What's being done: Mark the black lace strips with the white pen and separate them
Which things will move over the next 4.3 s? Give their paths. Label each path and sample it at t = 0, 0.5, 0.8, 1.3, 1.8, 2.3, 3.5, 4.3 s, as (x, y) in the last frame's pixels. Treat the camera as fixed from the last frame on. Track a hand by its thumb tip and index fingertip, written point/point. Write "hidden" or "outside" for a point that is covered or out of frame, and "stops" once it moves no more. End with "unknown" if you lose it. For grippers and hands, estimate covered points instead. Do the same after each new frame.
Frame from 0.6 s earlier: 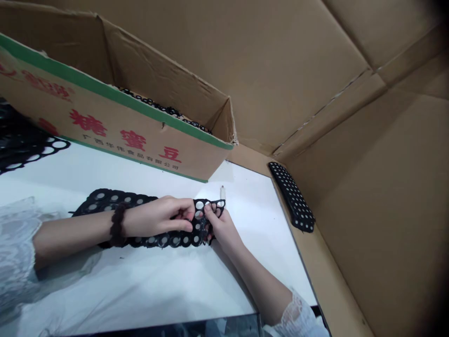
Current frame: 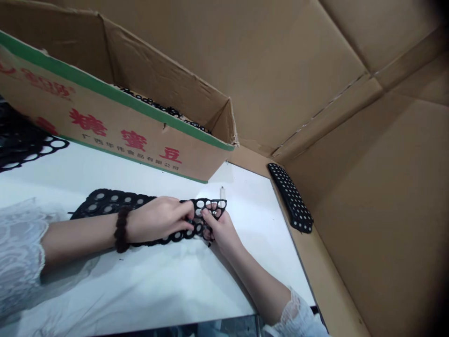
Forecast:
left hand: (192, 221)/(188, 218) (195, 244)/(190, 237) (193, 238)/(191, 236) (161, 105)/(140, 72) (173, 93)/(171, 96) (196, 218)/(194, 203) (184, 216)/(190, 216) (185, 219)/(187, 220)

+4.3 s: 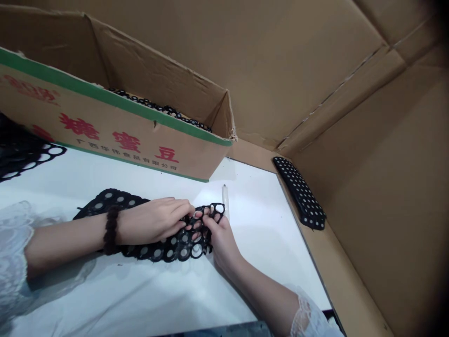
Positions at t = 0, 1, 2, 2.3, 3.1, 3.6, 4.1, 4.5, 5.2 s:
small bunch of black lace rings: hidden hidden hidden (182, 192) (181, 197) (187, 250) hidden hidden hidden
left hand: (184, 221)/(187, 221) (187, 222)/(189, 228) (186, 228)/(199, 229) (177, 188)/(179, 192) (173, 199)/(179, 200) (183, 252)/(190, 250) unknown
right hand: (201, 215)/(201, 214) (196, 214)/(191, 224) (192, 220)/(199, 219) (195, 216)/(203, 220) (197, 219)/(204, 217) (197, 215)/(206, 216) (197, 214)/(207, 217) (199, 215)/(208, 218) (201, 213)/(209, 216)

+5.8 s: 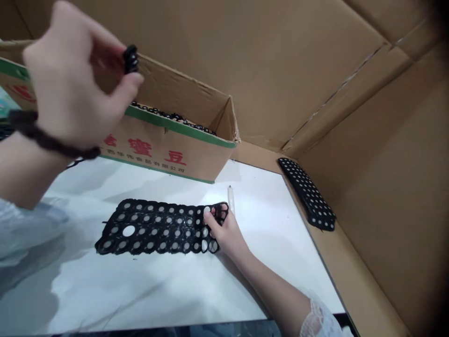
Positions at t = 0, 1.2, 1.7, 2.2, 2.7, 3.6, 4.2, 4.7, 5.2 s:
black perforated lace strip: (165, 227) (172, 234) (167, 233) (166, 228) (167, 237) (169, 236) (170, 235) (167, 239) (167, 240)
right hand: (207, 213)/(212, 214) (207, 216)/(216, 215) (207, 216)/(211, 217) (211, 220)/(213, 216) (209, 221)/(212, 218) (205, 219)/(208, 217) (201, 228)/(208, 214) (203, 236)/(205, 217) (200, 237)/(204, 218)

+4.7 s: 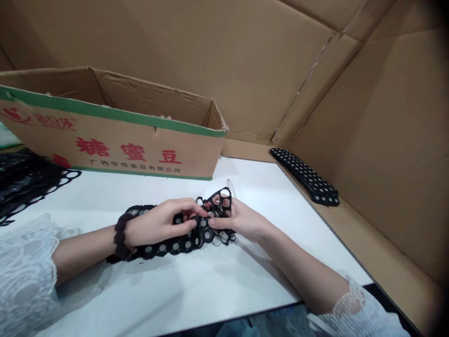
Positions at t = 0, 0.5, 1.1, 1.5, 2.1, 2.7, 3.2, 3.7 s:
black perforated lace strip: (173, 234) (172, 235) (174, 230) (175, 226) (176, 231) (175, 224) (172, 228) (173, 228)
left hand: (197, 221)/(206, 218) (195, 224)/(210, 220) (192, 204)/(197, 206) (195, 197)/(196, 198) (199, 220)/(197, 222) (194, 239)/(205, 236) (129, 97)/(122, 88) (173, 117)/(166, 119)
right hand: (209, 224)/(209, 207) (207, 226)/(207, 208) (209, 218)/(210, 203) (213, 216)/(211, 201) (204, 220)/(206, 212) (206, 221)/(207, 213) (209, 215)/(214, 203) (205, 211)/(204, 207)

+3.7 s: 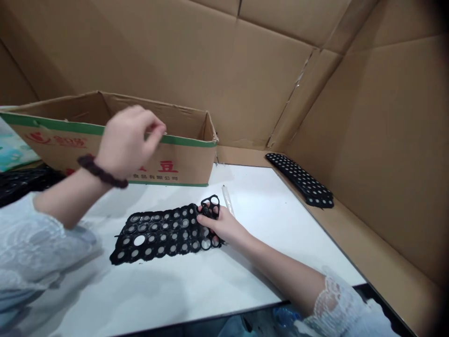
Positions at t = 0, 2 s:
black perforated lace strip: (168, 232) (188, 218)

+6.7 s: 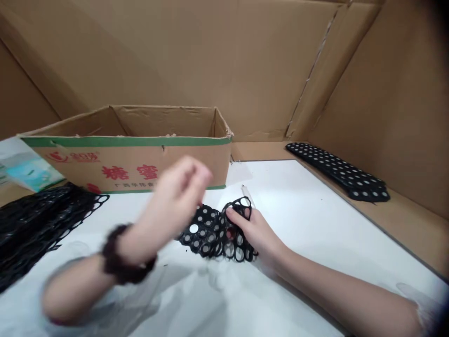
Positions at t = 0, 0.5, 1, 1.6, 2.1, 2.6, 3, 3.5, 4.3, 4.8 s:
black perforated lace strip: (216, 232) (213, 232) (216, 235) (217, 234) (214, 234) (216, 233) (218, 238) (221, 236) (221, 230) (221, 222)
right hand: (227, 208)/(226, 220) (225, 215)/(225, 222) (220, 222)/(224, 225) (222, 214)/(223, 230) (215, 228)/(214, 233) (215, 231)/(213, 237) (218, 230)/(218, 231) (219, 223)/(217, 226) (221, 217)/(213, 223) (223, 208)/(217, 213)

